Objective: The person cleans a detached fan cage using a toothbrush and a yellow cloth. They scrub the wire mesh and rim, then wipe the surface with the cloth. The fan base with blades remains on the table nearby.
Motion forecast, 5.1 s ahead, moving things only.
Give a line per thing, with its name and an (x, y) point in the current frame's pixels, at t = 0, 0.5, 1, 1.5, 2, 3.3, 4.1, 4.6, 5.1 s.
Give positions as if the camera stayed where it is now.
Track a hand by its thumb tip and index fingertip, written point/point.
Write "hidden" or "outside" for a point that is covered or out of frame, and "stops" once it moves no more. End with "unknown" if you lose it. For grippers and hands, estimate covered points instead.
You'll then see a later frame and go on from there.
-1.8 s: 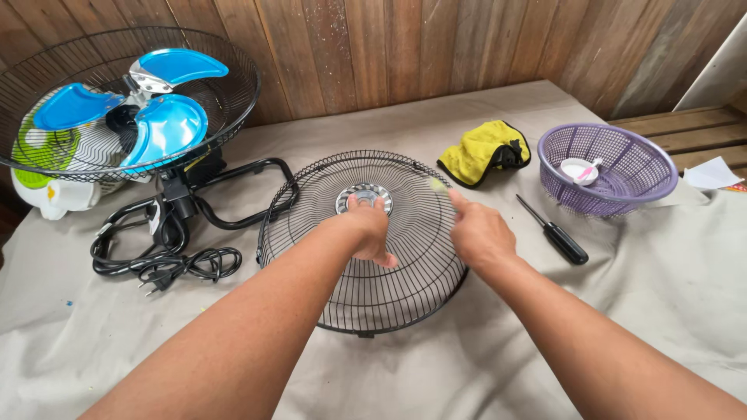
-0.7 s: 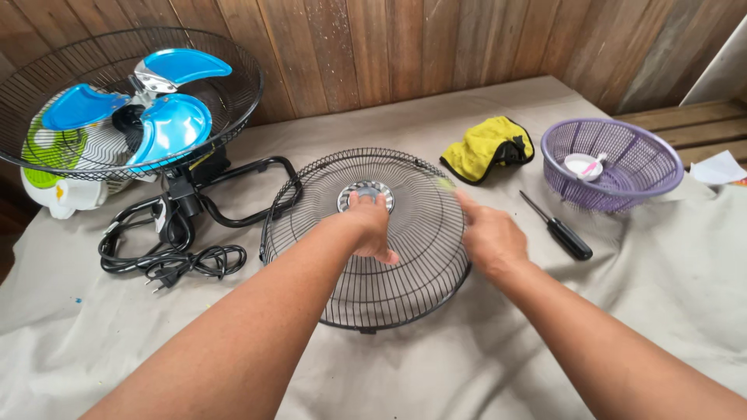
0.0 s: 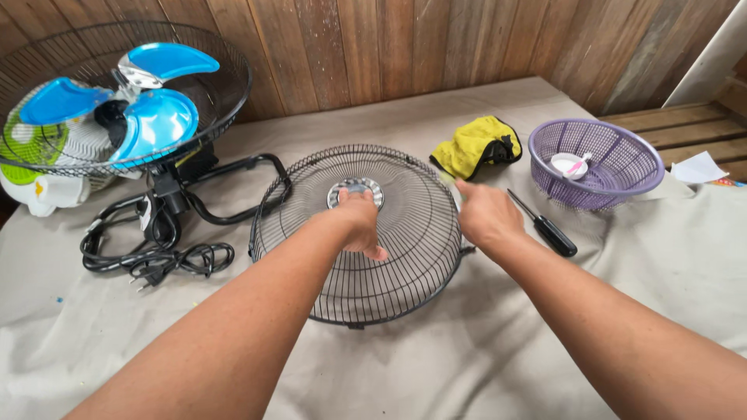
green and blue toothbrush: (459, 189) (479, 215) (454, 206) (480, 273) (479, 259) (466, 242) (472, 225) (481, 223) (451, 214)
left hand: (386, 262)/(366, 190) (376, 261)/(356, 216) (361, 246)/(368, 194) (370, 252)/(381, 192) (370, 242)/(376, 187) (390, 256)/(373, 183) stops
right hand: (466, 207)/(449, 180) (482, 224)/(477, 204) (456, 218)/(452, 189) (488, 285)/(469, 250) (488, 271)/(466, 237) (476, 255)/(462, 222) (477, 236)/(472, 205) (492, 224)/(482, 200) (463, 225)/(452, 195)

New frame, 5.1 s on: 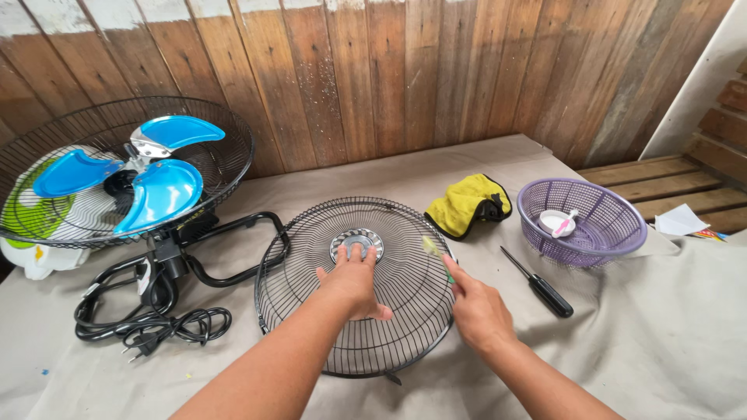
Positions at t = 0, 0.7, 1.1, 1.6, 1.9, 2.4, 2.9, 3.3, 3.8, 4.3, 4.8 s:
black wire fan cage: (356, 285) (358, 285) (355, 283) (345, 284) stops
green and blue toothbrush: (449, 275) (459, 278) (456, 272) (438, 263) (420, 256) (423, 255) (431, 249) (415, 242) (413, 230) (375, 240) (390, 244)
left hand: (390, 319)/(372, 244) (389, 319)/(373, 248) (383, 318)/(370, 248) (347, 330)/(363, 257) (346, 326)/(362, 259) (348, 329)/(362, 261) (346, 331)/(359, 261) (349, 331)/(362, 260) (348, 329)/(363, 260) (345, 332)/(362, 263) (349, 333)/(336, 261)
right hand: (462, 287)/(449, 257) (461, 285)/(455, 255) (457, 282)/(448, 252) (446, 274)/(434, 246) (433, 281)/(419, 247) (432, 274)/(421, 242) (446, 267)/(432, 236) (436, 270)/(410, 231) (429, 256)/(413, 221) (397, 263)/(376, 228) (413, 275)/(391, 235)

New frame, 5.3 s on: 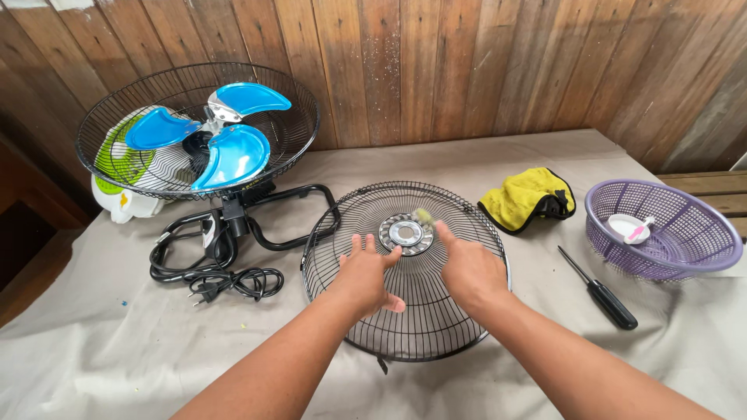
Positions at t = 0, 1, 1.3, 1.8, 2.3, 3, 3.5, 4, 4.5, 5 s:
black wire fan cage: (406, 268) (408, 264) (406, 269) (405, 268) (417, 191) (419, 173) (421, 177) (427, 183) (438, 184) (453, 181)
green and blue toothbrush: (437, 229) (378, 233) (390, 231) (503, 243) (520, 182) (492, 104) (493, 161) (479, 161) (494, 138) (509, 139)
left hand: (400, 315)/(400, 247) (403, 312)/(402, 251) (401, 315)/(400, 251) (345, 259)/(320, 269) (329, 113)/(331, 158) (396, 52)/(392, 41) (395, 64)/(388, 57) (400, 63)/(396, 62) (424, 75)/(409, 50) (478, 80)/(426, 57)
right hand: (456, 266)/(438, 221) (414, 257)/(385, 228) (416, 252)/(392, 229) (507, 248)/(508, 226) (522, 184)/(525, 150) (485, 116)/(492, 68) (496, 175)/(500, 137) (480, 156)/(484, 122) (496, 148)/(502, 122) (505, 138)/(514, 115)

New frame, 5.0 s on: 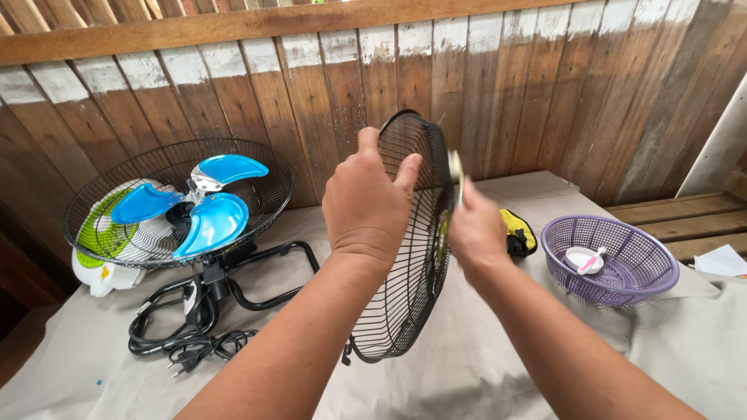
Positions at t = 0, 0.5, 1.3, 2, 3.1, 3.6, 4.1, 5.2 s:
black wire fan cage: (409, 239) (412, 236) (361, 234) (379, 221) (378, 218) (396, 222) (372, 211) (389, 229)
green and blue toothbrush: (459, 194) (463, 225) (415, 212) (388, 172) (391, 163) (401, 132) (411, 205) (422, 188)
left hand: (417, 155)/(373, 137) (421, 154)/(378, 135) (409, 170)/(395, 174) (390, 200)/(378, 160) (381, 199)/(379, 165) (404, 217)/(411, 178) (339, 124)/(359, 144) (381, 172)/(380, 157)
right hand: (455, 194)/(461, 173) (471, 214)/(460, 221) (413, 222)/(413, 189) (407, 195)/(397, 154) (402, 182)/(394, 146) (413, 145)/(406, 105) (414, 215)/(415, 183) (426, 192)/(421, 160)

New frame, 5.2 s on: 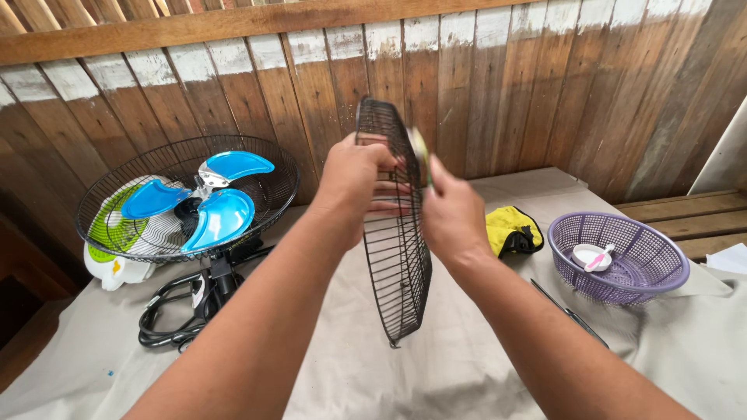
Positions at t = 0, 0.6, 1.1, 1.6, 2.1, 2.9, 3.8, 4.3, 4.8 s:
black wire fan cage: (394, 222) (397, 211) (394, 210) (386, 215) (390, 215) (396, 201) (371, 207) (351, 217) (343, 226)
green and blue toothbrush: (428, 182) (433, 183) (413, 157) (386, 163) (424, 198) (433, 166) (438, 302) stops
yellow cloth with black trim: (511, 231) (511, 231) (511, 231) (511, 231) (511, 231) (511, 231) (496, 235) (428, 193) (363, 181)
left hand: (387, 165)/(386, 151) (389, 177)/(404, 176) (404, 213)/(398, 153) (412, 233)/(413, 192) (375, 161)/(349, 120) (384, 233)/(401, 176) (313, 186)/(330, 174) (302, 167)/(313, 156) (299, 134)/(298, 150)
right hand: (432, 186)/(427, 154) (435, 191)/(442, 156) (421, 176)/(418, 140) (404, 188)/(395, 147) (425, 204)/(425, 173) (437, 174)/(440, 135) (476, 264)/(483, 249) (457, 132)/(461, 123) (375, 184)/(378, 148)

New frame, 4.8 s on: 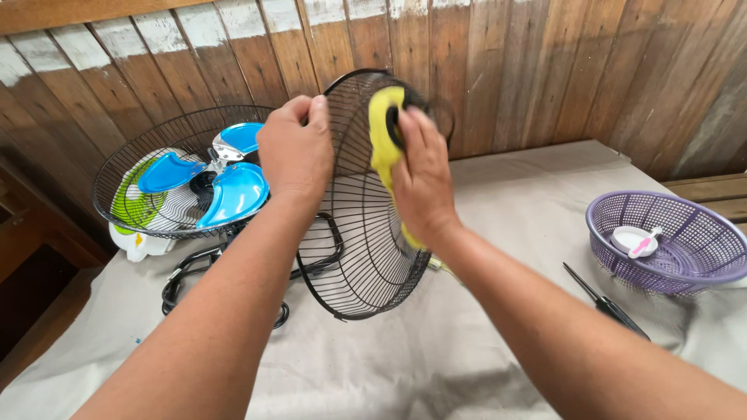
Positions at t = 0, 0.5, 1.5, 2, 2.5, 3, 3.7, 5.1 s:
black wire fan cage: (365, 198) (378, 197) (380, 193) (383, 191) (376, 193) (381, 199) (381, 197) (390, 187)
yellow cloth with black trim: (391, 146) (342, 83) (416, 107) (435, 187) (439, 265) (424, 139) (433, 181) (451, 123)
left hand: (319, 97)/(318, 116) (349, 106)/(347, 117) (352, 96)/(350, 121) (351, 94)/(349, 114) (325, 102)/(326, 127) (360, 101)/(356, 123) (346, 109)/(345, 130) (352, 103)/(360, 114)
right hand: (400, 154)/(404, 113) (360, 78)/(367, 54) (406, 85)/(417, 73) (453, 94)/(453, 111) (452, 189)/(451, 198) (442, 127)/(443, 115) (447, 165)/(450, 142) (422, 41)/(429, 37)

